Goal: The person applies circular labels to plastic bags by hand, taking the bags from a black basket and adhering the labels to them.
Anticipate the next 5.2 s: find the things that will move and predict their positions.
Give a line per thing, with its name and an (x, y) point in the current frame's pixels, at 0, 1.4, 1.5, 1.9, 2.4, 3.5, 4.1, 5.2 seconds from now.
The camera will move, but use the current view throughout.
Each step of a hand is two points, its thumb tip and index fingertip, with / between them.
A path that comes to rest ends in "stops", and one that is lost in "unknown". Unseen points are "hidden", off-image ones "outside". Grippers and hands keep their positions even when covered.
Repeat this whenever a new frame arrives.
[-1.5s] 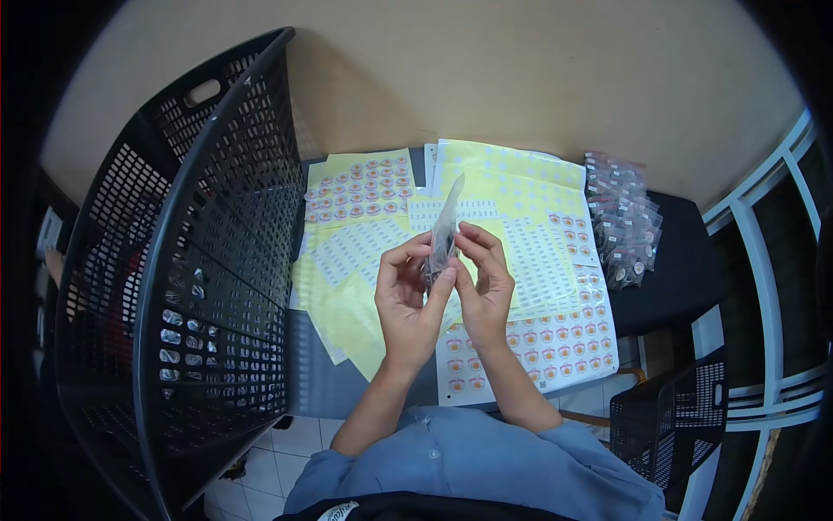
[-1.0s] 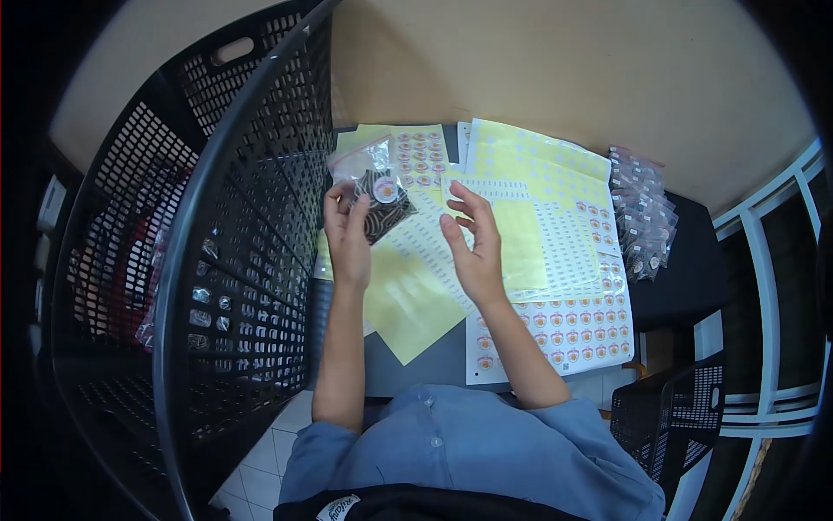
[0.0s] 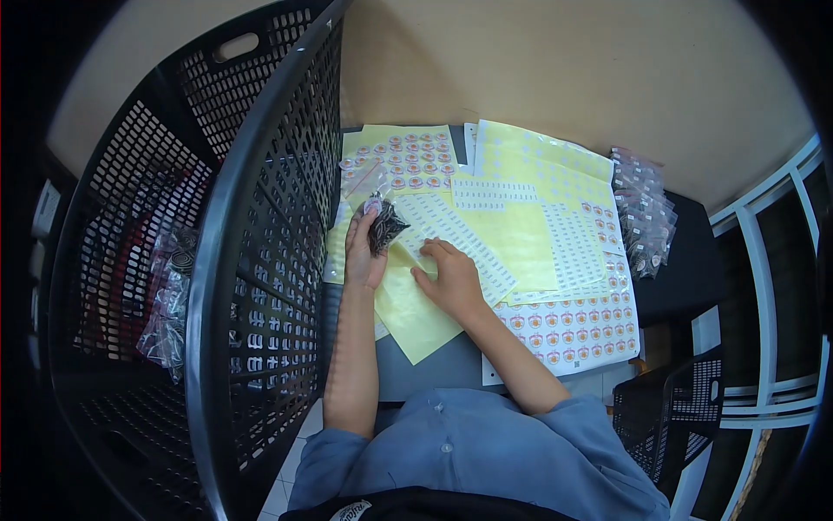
clear zip bag with dark striped contents: (376, 212) (384, 214) (392, 212) (409, 204) (402, 206) (404, 214) (401, 213) (491, 262)
small white printed label: hidden (445, 223) (433, 217) (394, 202) (408, 204) (392, 200) (390, 200) hidden
left hand: (372, 213)/(373, 202) (382, 214)/(371, 206) (392, 215)/(378, 203) (410, 223)/(389, 197) (409, 222)/(381, 197) (415, 228)/(391, 200) (415, 225)/(392, 200) (467, 242)/(470, 240)
right hand: (418, 270)/(427, 250) (452, 225)/(455, 224) (440, 219)/(445, 218) (395, 214)/(401, 208) (407, 215)/(417, 196) (402, 201)/(421, 196) (400, 198)/(414, 194) (495, 246)/(523, 196)

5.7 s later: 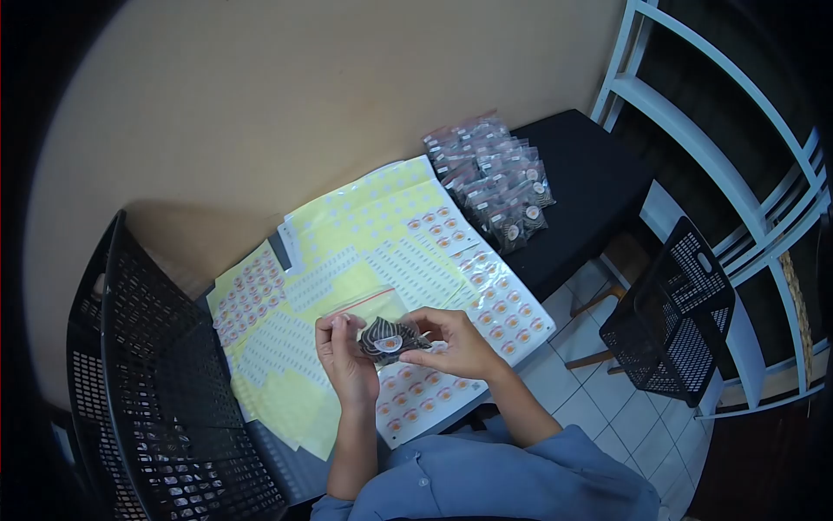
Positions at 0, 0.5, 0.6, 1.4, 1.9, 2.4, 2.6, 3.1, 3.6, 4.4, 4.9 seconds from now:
clear zip bag with dark striped contents: (380, 331) (445, 259) (452, 257) (377, 286) (258, 366) (244, 346) (259, 349) (250, 352) (243, 353) (246, 345) (259, 333)
round pink and orange logo sticker: hidden hidden hidden hidden hidden hidden hidden hidden hidden (225, 267) (238, 332)
left hand: (335, 322)/(338, 320) (449, 275)/(437, 253) (458, 275)/(445, 252) (368, 287)/(375, 270) (249, 374)/(248, 354) (239, 348)/(237, 337) (240, 346)/(242, 331) (233, 350)/(242, 334) (227, 352)/(237, 337) (236, 353)/(238, 339) (254, 340)/(248, 325)
right hand: (405, 360)/(400, 325) (476, 281)/(490, 237) (482, 277)/(491, 244) (514, 283)/(517, 280) (522, 273)/(518, 268) (366, 282)/(358, 274) (282, 297)/(276, 292) (237, 285)/(236, 281) (234, 266)/(232, 264) (220, 268)/(220, 267) (240, 326)/(238, 326)

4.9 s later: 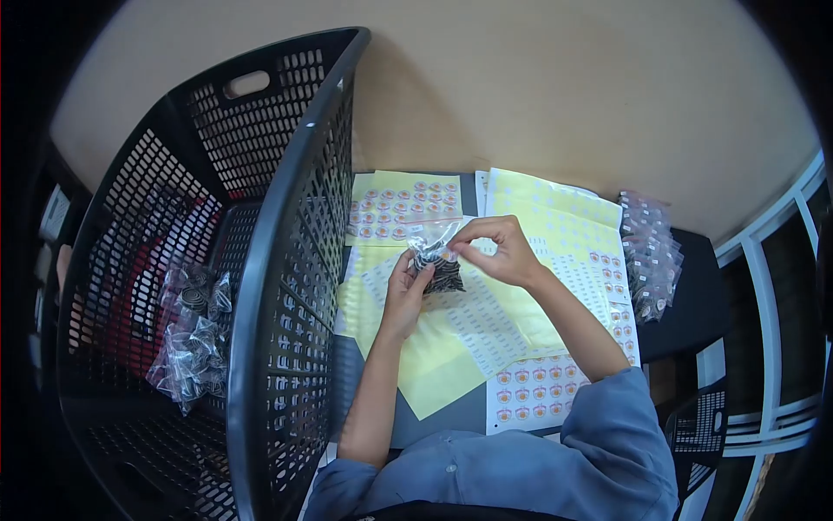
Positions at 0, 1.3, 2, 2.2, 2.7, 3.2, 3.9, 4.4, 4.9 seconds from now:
clear zip bag with dark striped contents: (437, 260) (450, 273) (438, 261) (430, 259) (422, 268) (425, 272) (438, 265) (452, 268) (571, 276)
round pink and orange logo sticker: (449, 253) (451, 269) (444, 264) (435, 263) (427, 275) (428, 283) (443, 271) (451, 276) (572, 286)
left hand: (430, 264)/(424, 244) (458, 287)/(447, 255) (448, 281)/(429, 242) (432, 272)/(417, 241) (417, 265)/(413, 253) (416, 270)/(413, 257) (436, 271)/(432, 249) (452, 279)/(444, 252) (570, 271)/(567, 259)
right hand: (459, 249)/(454, 247) (461, 273)/(457, 264) (444, 255)/(451, 223) (440, 270)/(459, 228) (434, 278)/(451, 241) (436, 279)/(445, 243) (452, 278)/(463, 240) (458, 270)/(475, 237) (583, 288)/(598, 261)

